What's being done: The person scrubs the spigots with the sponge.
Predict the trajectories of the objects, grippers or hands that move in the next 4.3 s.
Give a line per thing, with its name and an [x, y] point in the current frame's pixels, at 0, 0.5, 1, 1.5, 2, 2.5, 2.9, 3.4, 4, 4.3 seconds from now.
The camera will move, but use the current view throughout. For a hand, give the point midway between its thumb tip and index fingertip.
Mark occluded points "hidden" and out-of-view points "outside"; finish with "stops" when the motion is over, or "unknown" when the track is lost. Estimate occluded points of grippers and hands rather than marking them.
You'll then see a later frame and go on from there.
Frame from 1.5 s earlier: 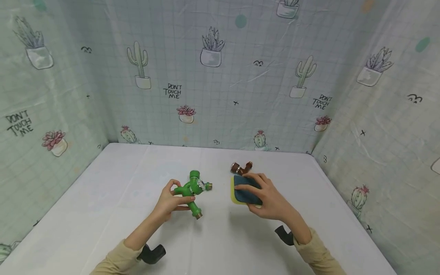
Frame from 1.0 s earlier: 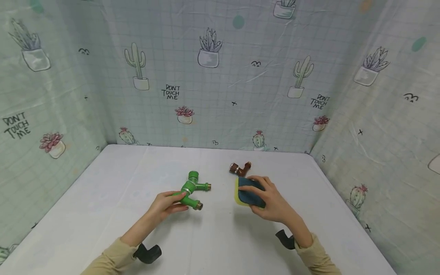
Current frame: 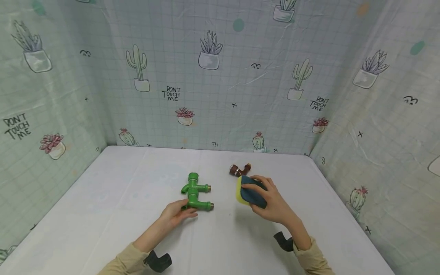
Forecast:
brown spigot: [241, 171] [241, 171] [241, 171] [241, 171] [241, 171] [241, 171] [241, 171] [241, 171] [252, 175] [253, 177]
yellow and blue sponge: [252, 192] [251, 194] [253, 196] [259, 195] [279, 200] [288, 198] [289, 197] [290, 196] [289, 197] [284, 196]
left hand: [186, 202] [179, 203] [177, 205] [182, 189] [220, 175] [239, 171] [246, 175] [245, 180] [245, 183] [243, 183]
right hand: [245, 197] [244, 198] [246, 201] [253, 201] [272, 204] [283, 201] unknown

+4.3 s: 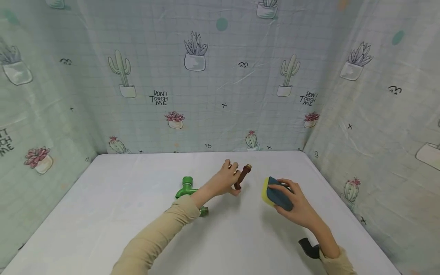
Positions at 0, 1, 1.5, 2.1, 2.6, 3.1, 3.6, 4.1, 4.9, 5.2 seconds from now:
brown spigot: [241, 177] [205, 196] [204, 195] [204, 218] [203, 213] [201, 213] [204, 211] [200, 213] [200, 211] [201, 209]
yellow and blue sponge: [277, 194] [228, 198] [232, 196] [229, 200] [225, 205] [220, 212] [231, 199] [221, 206] [223, 207] [232, 196]
left hand: [237, 184] [209, 200] [194, 182] [212, 203] [203, 195] [202, 195] [199, 196] stops
right hand: [271, 198] [221, 205] [225, 202] [222, 208] [218, 211] [216, 221] [221, 211] [214, 212] [216, 213] [222, 203]

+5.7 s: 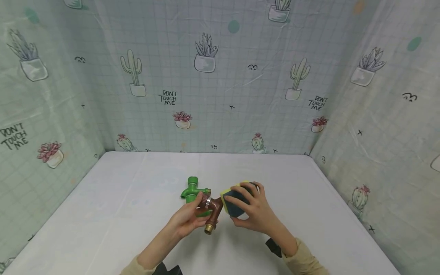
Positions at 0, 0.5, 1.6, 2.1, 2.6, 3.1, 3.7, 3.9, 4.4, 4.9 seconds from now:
brown spigot: [214, 209] [214, 213] [215, 202] [214, 202] [213, 213] [213, 206] [216, 200] [211, 199] [214, 209] [213, 198]
yellow and blue sponge: [237, 200] [231, 200] [237, 198] [227, 217] [229, 202] [245, 191] [240, 201] [233, 213] [233, 209] [227, 215]
right hand: [226, 209] [222, 200] [226, 203] [218, 225] [221, 205] [234, 194] [231, 203] [225, 218] [224, 214] [217, 225]

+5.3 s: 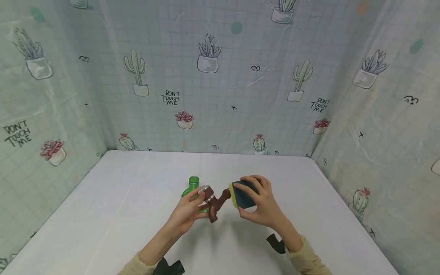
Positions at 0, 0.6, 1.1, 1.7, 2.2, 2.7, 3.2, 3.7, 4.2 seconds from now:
yellow and blue sponge: [243, 194] [253, 189] [238, 197] [232, 205] [242, 198] [245, 195] [244, 195] [241, 195] [249, 200]
right hand: [232, 199] [240, 192] [227, 199] [219, 207] [229, 203] [235, 198] [235, 199] [234, 199] [241, 205]

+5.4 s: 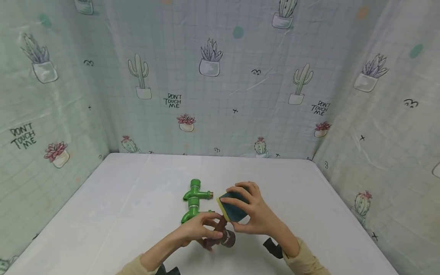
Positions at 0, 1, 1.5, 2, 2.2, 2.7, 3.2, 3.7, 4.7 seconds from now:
brown spigot: [219, 233] [216, 225] [214, 221] [210, 213] [209, 208] stops
yellow and blue sponge: [234, 205] [241, 199] [243, 198] [230, 210] [231, 217] [230, 209] [234, 203] [240, 207] [232, 201]
left hand: [224, 228] [217, 219] [214, 215] [212, 205] [205, 200] [206, 201] [208, 202] [205, 198] [214, 211]
right hand: [225, 211] [232, 202] [233, 200] [220, 214] [221, 224] [219, 217] [221, 214] [230, 218] [222, 203]

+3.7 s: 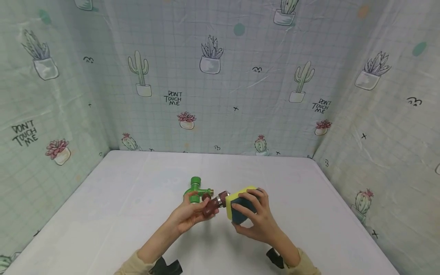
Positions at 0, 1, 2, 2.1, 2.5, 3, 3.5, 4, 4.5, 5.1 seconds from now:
brown spigot: [213, 205] [212, 207] [212, 205] [215, 210] [212, 207] [215, 206] [217, 224] [217, 213] [216, 216] [219, 213]
yellow and blue sponge: [241, 205] [233, 199] [234, 204] [232, 202] [236, 201] [245, 197] [233, 204] [242, 192] stops
left hand: [206, 196] [214, 209] [212, 200] [214, 202] [212, 201] [214, 204] [221, 207] [220, 207] [218, 209] [223, 210]
right hand: [230, 216] [222, 201] [223, 215] [222, 212] [227, 210] [236, 202] [224, 210] [230, 198] stops

